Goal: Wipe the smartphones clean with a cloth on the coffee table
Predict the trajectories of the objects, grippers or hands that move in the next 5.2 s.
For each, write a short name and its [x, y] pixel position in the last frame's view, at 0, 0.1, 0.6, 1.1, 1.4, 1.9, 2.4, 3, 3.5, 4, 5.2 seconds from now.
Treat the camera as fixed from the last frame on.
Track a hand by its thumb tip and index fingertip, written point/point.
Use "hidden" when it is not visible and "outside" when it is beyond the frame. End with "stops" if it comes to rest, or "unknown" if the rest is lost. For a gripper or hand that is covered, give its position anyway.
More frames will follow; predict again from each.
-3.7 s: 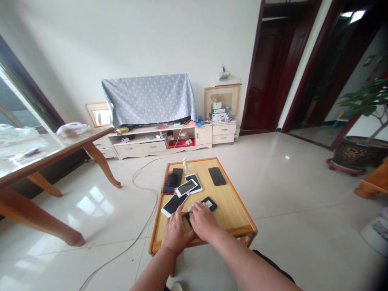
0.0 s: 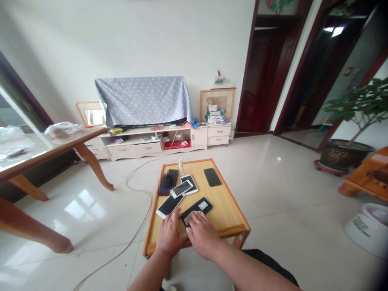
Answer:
small white cleaning cloth: [195, 214] [197, 211] [204, 209] [194, 214] [190, 216] [199, 200] [202, 202] [206, 208] [195, 212] [186, 214] [212, 197]
left hand: [186, 228]/[181, 209] [186, 228]/[181, 209] [187, 228]/[182, 210] [187, 228]/[181, 209] [184, 229]/[180, 209] [186, 228]/[181, 208] [185, 229]/[181, 209] [186, 228]/[182, 209] [185, 228]/[181, 209] [184, 227]/[182, 209] [194, 224]/[190, 211]
right hand: [189, 225]/[188, 216] [196, 218]/[194, 212] [204, 216]/[202, 211] [192, 224]/[189, 218] [188, 225]/[184, 221] [194, 207]/[192, 204] [198, 211]/[196, 206] [204, 219]/[203, 210] [193, 220]/[192, 213] [183, 222]/[181, 215] [213, 200]/[211, 201]

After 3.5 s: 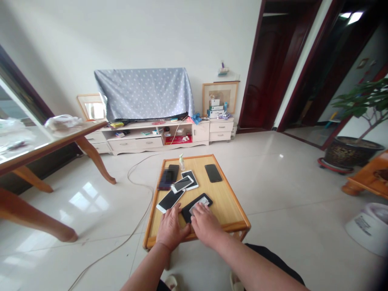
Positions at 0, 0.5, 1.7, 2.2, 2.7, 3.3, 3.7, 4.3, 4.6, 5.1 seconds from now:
black smartphone with white label: [196, 208] [196, 207] [200, 207] [201, 206] [197, 210] [207, 216] [211, 210] [206, 218] stops
small white cleaning cloth: [195, 208] [186, 210] [212, 193] [213, 191] [209, 193] [221, 202] [209, 229] [216, 202] [206, 215] [218, 199]
left hand: [185, 224]/[181, 204] [184, 222]/[181, 204] [194, 219]/[189, 207] [194, 216]/[193, 212] [192, 219]/[191, 213] [212, 226]/[206, 216] [210, 226]/[210, 225] [209, 228]/[207, 216] [206, 228]/[205, 219] [212, 224]/[209, 217]
right hand: [193, 216]/[192, 208] [183, 218]/[180, 211] [214, 196]/[212, 197] [212, 192]/[212, 196] [207, 192]/[206, 196] [222, 190]/[218, 191] [211, 220]/[205, 219] [216, 199]/[211, 200] [210, 206]/[205, 209] [219, 193]/[214, 197]

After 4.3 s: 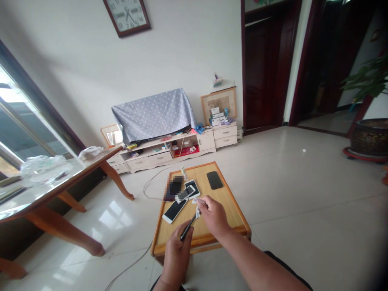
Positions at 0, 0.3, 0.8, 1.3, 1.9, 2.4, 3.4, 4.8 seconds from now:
small white cleaning cloth: [198, 208] [189, 219] [198, 205] [201, 205] [200, 207] [200, 201] [200, 198] [207, 200]
right hand: [198, 205]/[195, 206] [192, 211]/[190, 214] [198, 199]/[197, 203] [205, 197]/[206, 203] [204, 199]/[207, 206] [205, 200]/[205, 205] [201, 200]/[205, 207] [205, 200]/[208, 205]

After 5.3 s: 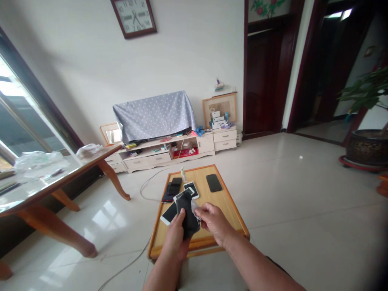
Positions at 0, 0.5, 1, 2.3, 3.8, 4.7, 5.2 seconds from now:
black smartphone with white label: [187, 215] [185, 211] [184, 212] [189, 220] [191, 233] [185, 242] [186, 208]
small white cleaning cloth: [195, 209] [193, 209] [190, 211] [192, 216] [195, 216] [208, 224] [209, 214]
left hand: [187, 210]/[188, 211] [186, 209]/[188, 209] [185, 210]/[186, 212] [189, 215]/[190, 214] [193, 227]/[196, 231] [185, 231]/[189, 234] [161, 208]/[171, 208]
right hand: [196, 209]/[201, 215] [192, 215]/[198, 221] [190, 218]/[197, 224] [195, 218]/[194, 221] [200, 217]/[198, 219] [201, 218]/[207, 222] [204, 209]/[208, 210]

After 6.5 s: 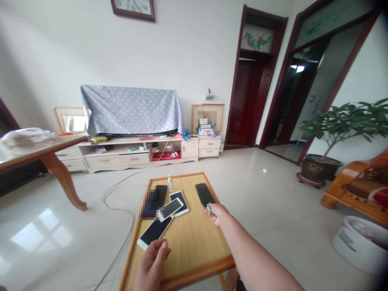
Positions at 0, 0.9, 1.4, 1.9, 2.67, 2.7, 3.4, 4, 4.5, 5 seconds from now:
small white smartphone: [170, 209] [170, 209] [170, 209] [170, 209] [166, 212] [166, 212] [167, 213] [170, 215] [181, 240] [177, 251]
left hand: [169, 244]/[169, 243] [165, 244]/[167, 244] [165, 243]/[166, 244] [165, 242]/[167, 244] [162, 243]/[165, 248] [162, 243]/[164, 248] [157, 244]/[159, 251] [154, 244]/[158, 250] [164, 259]/[163, 249] [172, 271]/[172, 254]

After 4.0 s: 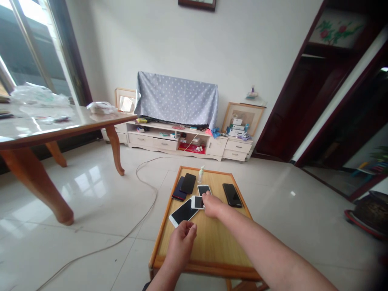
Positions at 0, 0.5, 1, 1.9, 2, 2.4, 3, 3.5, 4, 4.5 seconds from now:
small white cleaning cloth: hidden hidden hidden [222, 264] [224, 266] [223, 265] [243, 248] [233, 229] [228, 232] [231, 227]
small white smartphone: [201, 203] [212, 230] [213, 239] [217, 242] [217, 242] [217, 242] [222, 240] [221, 236] stops
left hand: [197, 225]/[196, 230] [203, 241]/[201, 232] [208, 255]/[208, 240] [220, 269]/[224, 272] [225, 276]/[228, 275] [223, 267]/[224, 272] [211, 253]/[207, 235] [212, 251]/[209, 229] stops
right hand: [208, 211]/[203, 201] [224, 241]/[215, 230] unknown

